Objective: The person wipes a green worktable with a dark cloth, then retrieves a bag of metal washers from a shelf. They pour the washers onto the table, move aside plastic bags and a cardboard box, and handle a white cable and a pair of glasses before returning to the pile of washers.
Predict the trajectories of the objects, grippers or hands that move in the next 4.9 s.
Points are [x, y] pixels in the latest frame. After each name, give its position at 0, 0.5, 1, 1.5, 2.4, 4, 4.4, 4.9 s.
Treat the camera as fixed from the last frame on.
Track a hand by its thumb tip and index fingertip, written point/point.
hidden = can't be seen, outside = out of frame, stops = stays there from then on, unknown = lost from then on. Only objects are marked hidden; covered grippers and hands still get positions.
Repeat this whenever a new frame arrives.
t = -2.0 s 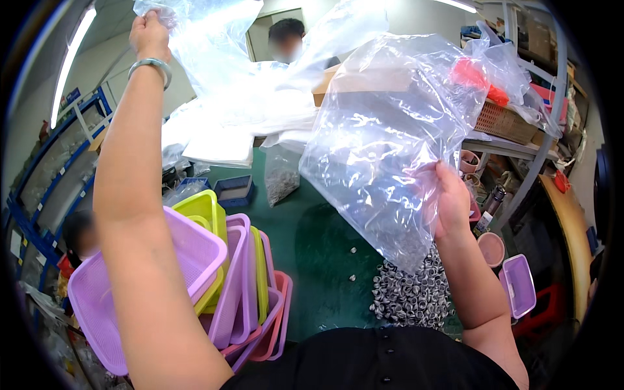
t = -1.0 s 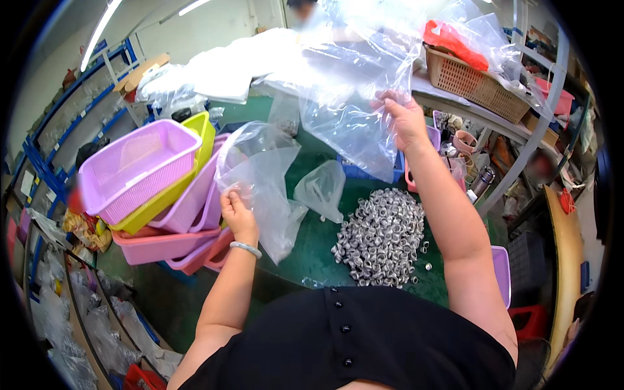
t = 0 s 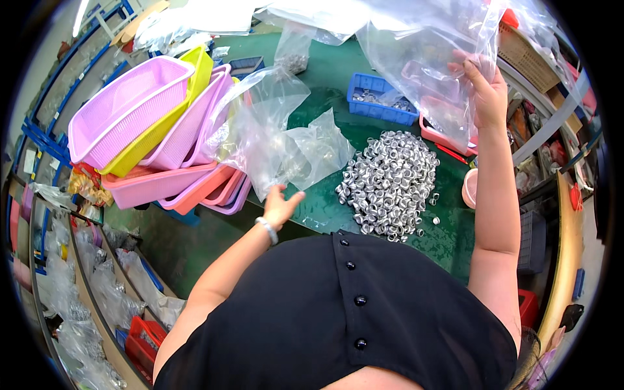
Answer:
large clear plastic bag: [429, 58] [420, 42] [300, 48] outside outside hidden hidden hidden
small clear plastic bag: [320, 148] [315, 146] [305, 152] [295, 157] stops
left hand: [299, 193]/[281, 188] [308, 162]/[306, 164] [279, 72]/[286, 61] [189, 4]/outside outside unknown
right hand: [469, 63]/[466, 56] [464, 99]/[461, 92] [325, 126]/[335, 81] [256, 24]/outside outside [453, 174]/[458, 168] [333, 363]/[332, 364] [272, 339]/[279, 335]

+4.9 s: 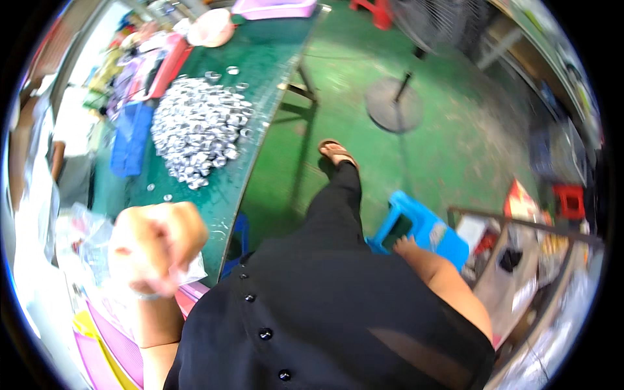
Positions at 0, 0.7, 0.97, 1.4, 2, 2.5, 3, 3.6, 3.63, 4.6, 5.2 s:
medium clear plastic bag: [93, 249] [93, 249] [93, 249] [93, 249] [93, 249] [128, 287] [125, 282] stops
blue plastic stool: [421, 232] [374, 179] [352, 160] [358, 155] [271, 188] hidden hidden hidden hidden hidden hidden
left hand: [152, 276]/[163, 287] [224, 242]/[232, 241] [233, 269]/[238, 266] [245, 260]/[249, 259] [229, 237]/[226, 234] [185, 284]/[181, 296] [169, 276]/[160, 263] [210, 278]/[229, 281] [217, 263]/[229, 267] [204, 207]/[192, 211] [197, 263]/[189, 277]
right hand: [402, 257]/[397, 248] [366, 193]/[365, 188] [342, 182]/[342, 180] [335, 158]/[333, 158] [309, 108]/[309, 107] [279, 133]/[271, 134] [265, 131]/[257, 132] [270, 108]/[263, 108] [270, 106]/[263, 106] [281, 17]/[273, 10] [237, 64]/[227, 58]

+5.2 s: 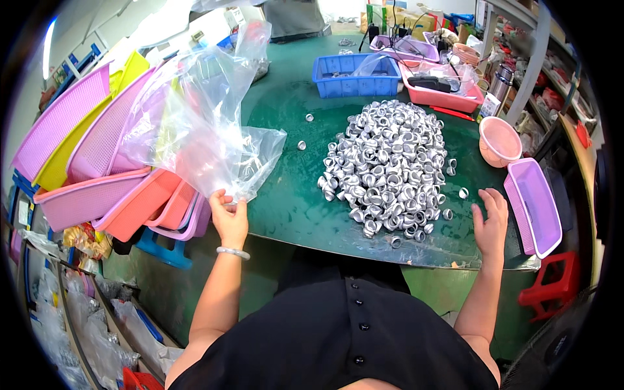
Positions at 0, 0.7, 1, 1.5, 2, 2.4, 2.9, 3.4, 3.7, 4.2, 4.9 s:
medium clear plastic bag: [190, 117] [190, 117] [190, 117] [190, 117] [190, 117] [190, 117] [190, 117] [190, 117] [194, 116] [232, 100] [390, 46]
small clear plastic bag: [260, 154] [260, 154] [260, 154] [260, 154] [260, 154] [260, 154] [260, 154] [260, 154] [260, 154] [299, 144] [447, 58]
silver metal ring: [301, 145] [301, 145] [301, 145] [301, 134] [352, 100] hidden hidden hidden hidden hidden hidden
silver metal ring: [309, 117] [309, 117] [309, 117] [309, 117] [309, 117] [305, 108] [381, 104] hidden hidden hidden hidden
left hand: [242, 200]/[224, 192] [287, 221]/[282, 210] [320, 200]/[315, 187] [303, 139]/[304, 139] [354, 101]/[351, 98] [308, 114]/[310, 114] [379, 112]/[376, 105] [211, 187]/[190, 189] [211, 184]/[207, 185] [230, 139]/[230, 137] [403, 47]/[400, 48]
right hand: [479, 208]/[484, 194] [435, 245]/[441, 229] [425, 246]/[428, 229] [424, 231]/[425, 215] [429, 225]/[430, 208] [431, 230]/[434, 213] [431, 229]/[434, 211] [429, 222]/[430, 206] [427, 230]/[428, 214] [434, 233]/[436, 219] [457, 247]/[461, 232]

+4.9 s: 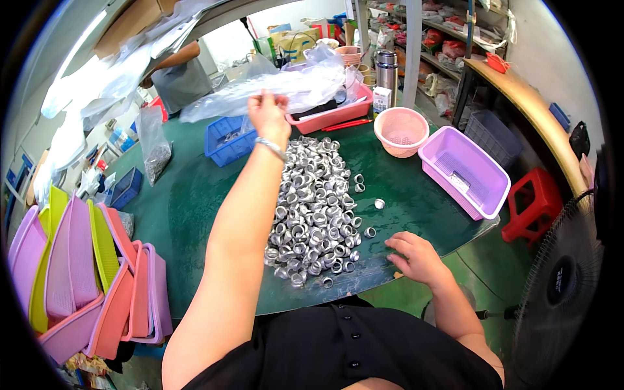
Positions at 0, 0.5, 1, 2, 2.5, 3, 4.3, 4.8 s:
medium clear plastic bag: [258, 96] [286, 103] [290, 97] [233, 122] [232, 136] stops
small clear plastic bag: [322, 76] [346, 102] [347, 89] [284, 112] [287, 102] stops
white cable with charger: hidden hidden hidden hidden hidden [321, 84] [335, 99] [327, 102]
left hand: [269, 91]/[267, 94] [323, 124]/[325, 129] [326, 106]/[336, 108] [242, 115]/[246, 122] [338, 125]/[336, 103] [317, 108]/[317, 106] [328, 91]/[340, 101] [328, 104]/[334, 103]
right hand: [393, 258]/[390, 244] [390, 262]/[387, 248] [391, 265]/[390, 252] [439, 217]/[439, 218] [342, 105]/[316, 108] [368, 93]/[365, 94] [339, 116]/[341, 113] [359, 76]/[361, 76]

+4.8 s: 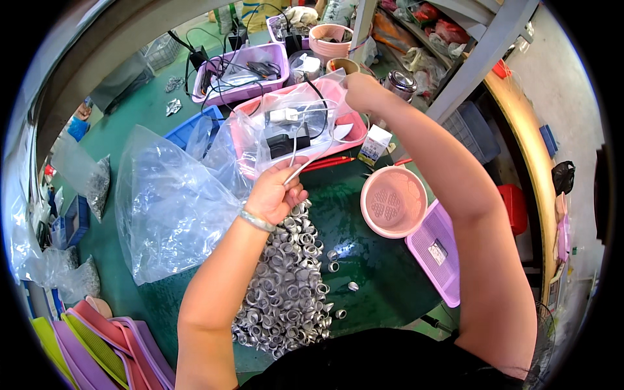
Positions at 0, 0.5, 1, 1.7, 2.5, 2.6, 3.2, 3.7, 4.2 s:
white cable with charger: [295, 168] [277, 188] [280, 193] [281, 197] [288, 200] stops
left hand: [296, 165]/[305, 161] [280, 181]/[286, 174] [287, 183]/[293, 176] [287, 188]/[293, 179] [293, 190]/[297, 183] [294, 191]/[298, 184] [295, 194]/[298, 186] [295, 195]/[299, 189] [298, 195]/[302, 189]
right hand: [343, 99]/[345, 96] [329, 100]/[326, 100] [349, 113]/[344, 112] [330, 114]/[330, 114] [339, 114]/[336, 110] [339, 112]/[335, 109] [338, 112]/[333, 110] [333, 109]/[330, 109] [330, 108]/[330, 108]

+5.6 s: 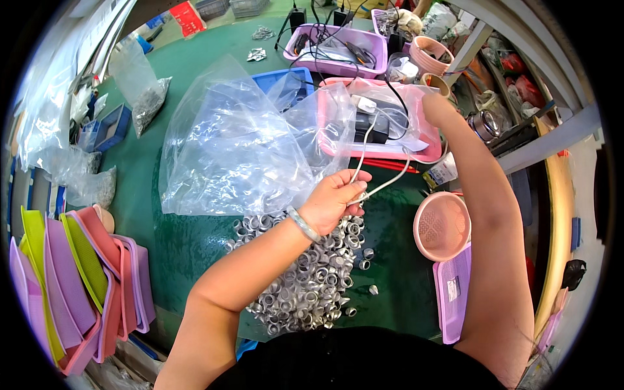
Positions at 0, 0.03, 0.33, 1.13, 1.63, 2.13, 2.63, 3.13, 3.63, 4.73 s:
white cable with charger: [355, 191] [354, 192] [371, 196] [386, 195] [186, 239] [228, 324] [271, 381] outside outside outside
left hand: [362, 184]/[369, 180] [362, 184]/[369, 180] [376, 185]/[385, 182] [379, 166]/[379, 145] [186, 243]/[194, 246] [281, 343]/[284, 316] outside outside outside unknown
right hand: [425, 110]/[427, 110] [427, 108]/[430, 108] [403, 108]/[400, 112] [403, 168]/[393, 166] [306, 275]/[245, 238] [261, 319]/[247, 297] outside/[303, 364] [461, 297]/[472, 283] outside [312, 381]/[314, 372]

